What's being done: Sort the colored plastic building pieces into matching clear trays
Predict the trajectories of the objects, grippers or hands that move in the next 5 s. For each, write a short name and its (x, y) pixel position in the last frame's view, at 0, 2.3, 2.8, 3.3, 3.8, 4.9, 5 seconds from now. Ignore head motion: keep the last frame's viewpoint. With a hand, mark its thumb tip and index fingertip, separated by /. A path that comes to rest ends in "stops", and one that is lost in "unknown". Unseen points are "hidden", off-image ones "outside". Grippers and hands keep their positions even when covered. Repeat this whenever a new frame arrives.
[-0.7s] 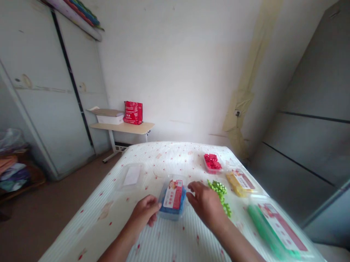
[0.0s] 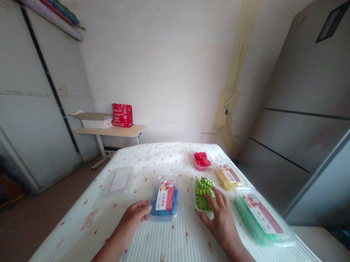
lidded box of blue pieces: (165, 198) (215, 197) stops
clear tray of lime green pieces: (204, 195) (155, 200) (152, 210) (151, 212) (151, 213) (139, 201) (139, 201)
clear lid with white label: (119, 180) (119, 180) (119, 180) (118, 180) (114, 180) (137, 182) (138, 181)
left hand: (152, 206)/(152, 209) (110, 207)/(111, 206) (129, 187)/(112, 179) (126, 188)/(114, 183) (119, 185)/(108, 180) (135, 202)/(131, 183) (138, 202)/(132, 183)
right hand: (202, 210)/(204, 197) (162, 214)/(158, 211) (165, 228)/(159, 226) (160, 236)/(157, 229) (166, 232)/(158, 229) (167, 192)/(164, 182) (166, 188)/(164, 177)

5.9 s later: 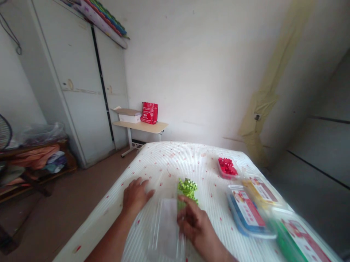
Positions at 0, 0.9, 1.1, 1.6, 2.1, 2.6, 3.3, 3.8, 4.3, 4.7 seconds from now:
clear lid with white label: (167, 229) (152, 245) stops
plain clear lid: (145, 178) (142, 171) (154, 173) (182, 188) (190, 198) (188, 193) (190, 193) (166, 182) stops
lime green building piece: hidden hidden hidden hidden hidden hidden hidden (190, 185) (191, 177) (191, 183)
left hand: (151, 191)/(148, 182) (135, 177)/(140, 174) (145, 177)/(150, 177) (173, 190)/(174, 191) (179, 200)/(171, 209) (179, 195)/(175, 188) (178, 196)/(177, 187) (157, 185)/(157, 183) stops
right hand: (180, 223)/(179, 199) (188, 215)/(182, 215) (192, 194)/(188, 197) (203, 180)/(201, 174) (200, 182)/(198, 179) (197, 178)/(195, 173) (200, 178)/(198, 172) (197, 189)/(191, 181) (197, 173)/(193, 170) (197, 173)/(198, 177)

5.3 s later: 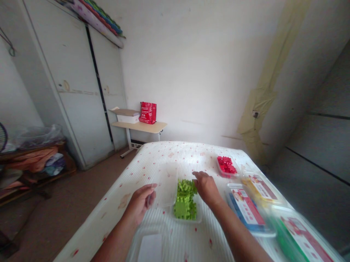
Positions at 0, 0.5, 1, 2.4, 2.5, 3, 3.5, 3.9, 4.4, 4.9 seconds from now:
lime green building piece: (190, 187) (190, 187) (197, 197) (184, 183) (186, 182) hidden hidden hidden hidden hidden
right hand: (196, 179)/(192, 175) (194, 189)/(190, 184) (204, 194)/(199, 195) (191, 180)/(189, 178) (192, 179)/(189, 178) (183, 199)/(181, 189) (182, 206)/(180, 202) (204, 195)/(199, 193) (196, 208)/(192, 206) (185, 212)/(188, 201)

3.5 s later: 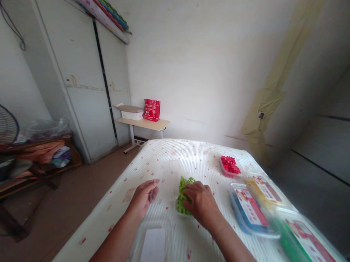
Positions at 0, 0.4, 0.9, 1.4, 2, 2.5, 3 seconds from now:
lime green building piece: hidden (199, 202) (200, 203) (195, 200) (192, 191) (193, 191) (193, 186)
right hand: (186, 203)/(184, 198) (208, 193)/(203, 191) (200, 206)/(196, 204) (189, 208)/(192, 198) (194, 198)/(196, 197) (197, 189)/(197, 194) (199, 184)/(193, 183)

